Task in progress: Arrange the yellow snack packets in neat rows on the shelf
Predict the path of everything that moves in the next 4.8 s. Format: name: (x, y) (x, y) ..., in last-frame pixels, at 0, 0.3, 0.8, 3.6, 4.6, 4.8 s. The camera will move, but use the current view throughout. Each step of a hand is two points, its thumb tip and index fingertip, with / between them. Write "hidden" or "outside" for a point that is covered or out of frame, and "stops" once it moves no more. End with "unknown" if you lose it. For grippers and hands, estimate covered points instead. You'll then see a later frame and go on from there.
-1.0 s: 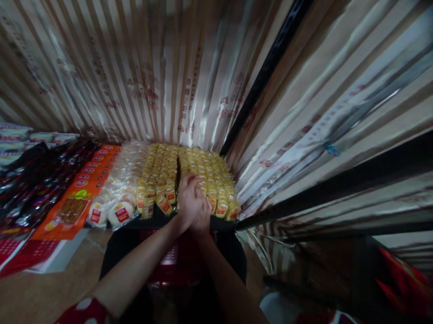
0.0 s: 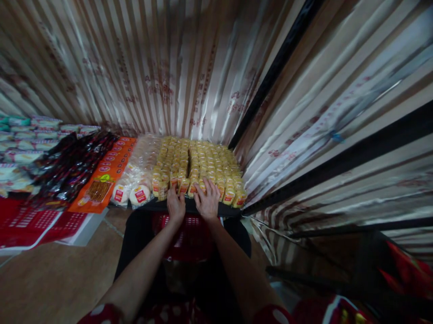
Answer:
yellow snack packet with red label: (174, 184) (173, 185) (172, 184) (162, 195) stops
left hand: (181, 194)/(178, 185) (181, 193)/(177, 185) (183, 192)/(177, 181) (189, 183)/(184, 171) stops
right hand: (196, 194)/(195, 184) (196, 194)/(195, 184) (196, 194)/(195, 184) (197, 195)/(197, 183) (179, 168)/(179, 169) (178, 165)/(181, 167)

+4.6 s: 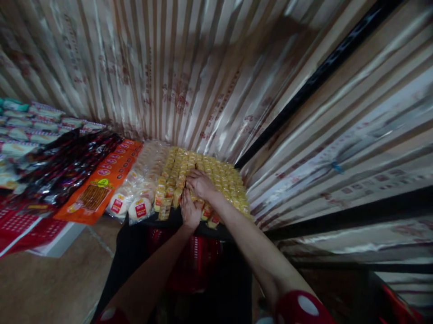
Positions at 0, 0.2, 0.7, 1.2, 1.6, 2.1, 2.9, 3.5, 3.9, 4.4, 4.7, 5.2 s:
left hand: (194, 202)/(188, 189) (195, 201)/(188, 189) (193, 193)/(188, 186) (193, 194)/(190, 186) (194, 195)/(191, 186) (193, 196)/(191, 185) (193, 195)/(191, 185) (193, 195)/(191, 185) (193, 195)/(191, 185) (193, 195)/(189, 184) (194, 196)/(193, 185) (200, 201)/(197, 188)
right hand: (187, 183)/(186, 183) (186, 179)/(188, 181) (186, 180)/(188, 181) (186, 179)/(188, 177) (188, 174)/(191, 174) (188, 172)/(190, 171) (187, 168)/(187, 164) (187, 164)/(187, 162) stops

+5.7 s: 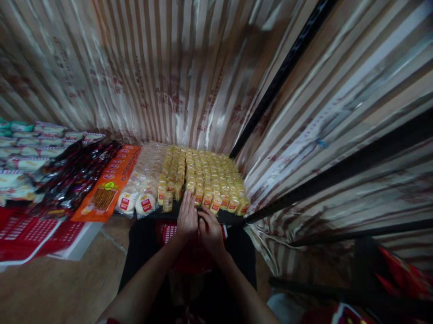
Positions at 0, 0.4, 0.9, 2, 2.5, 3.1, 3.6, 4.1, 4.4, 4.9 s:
yellow snack packet with red label: (168, 202) (168, 202) (168, 202) (168, 200) (171, 200) (171, 199) (174, 200) (175, 199) (177, 196) (173, 198)
left hand: (194, 209)/(194, 195) (192, 205)/(191, 192) (193, 204)/(193, 192) (171, 217)/(172, 207) (169, 212)/(172, 201) (168, 213)/(173, 202) (175, 206)/(170, 196) (173, 209)/(171, 197) (175, 216)/(176, 202) (173, 211)/(173, 201)
right hand: (203, 219)/(196, 213) (209, 221)/(204, 212) (214, 219)/(208, 210) (190, 200)/(184, 193) (180, 188)/(175, 182) (178, 185)/(176, 179) (184, 204)/(178, 198) (179, 204)/(176, 196) stops

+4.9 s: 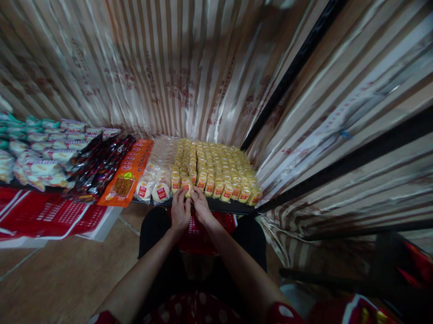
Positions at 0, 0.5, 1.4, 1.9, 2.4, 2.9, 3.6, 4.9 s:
yellow snack packet with red label: (187, 188) (185, 183) (183, 181) (183, 181) (186, 178) stops
yellow snack packet with red label: (176, 184) (176, 184) (176, 184) (176, 184) (176, 184) (176, 184) (177, 178) (180, 176)
left hand: (187, 199)/(187, 190) (181, 199)/(185, 189) (182, 198)/(183, 190) (183, 198)/(184, 190) (181, 197)/(180, 188) (181, 194)/(178, 184) (181, 186)/(175, 177) (180, 180)/(177, 172)
right hand: (191, 190)/(190, 188) (187, 189)/(187, 186) (186, 189)/(188, 187) (187, 189)/(186, 186) (184, 191)/(181, 189) (185, 191)/(181, 188) (186, 191)/(183, 188) (190, 189)/(187, 188)

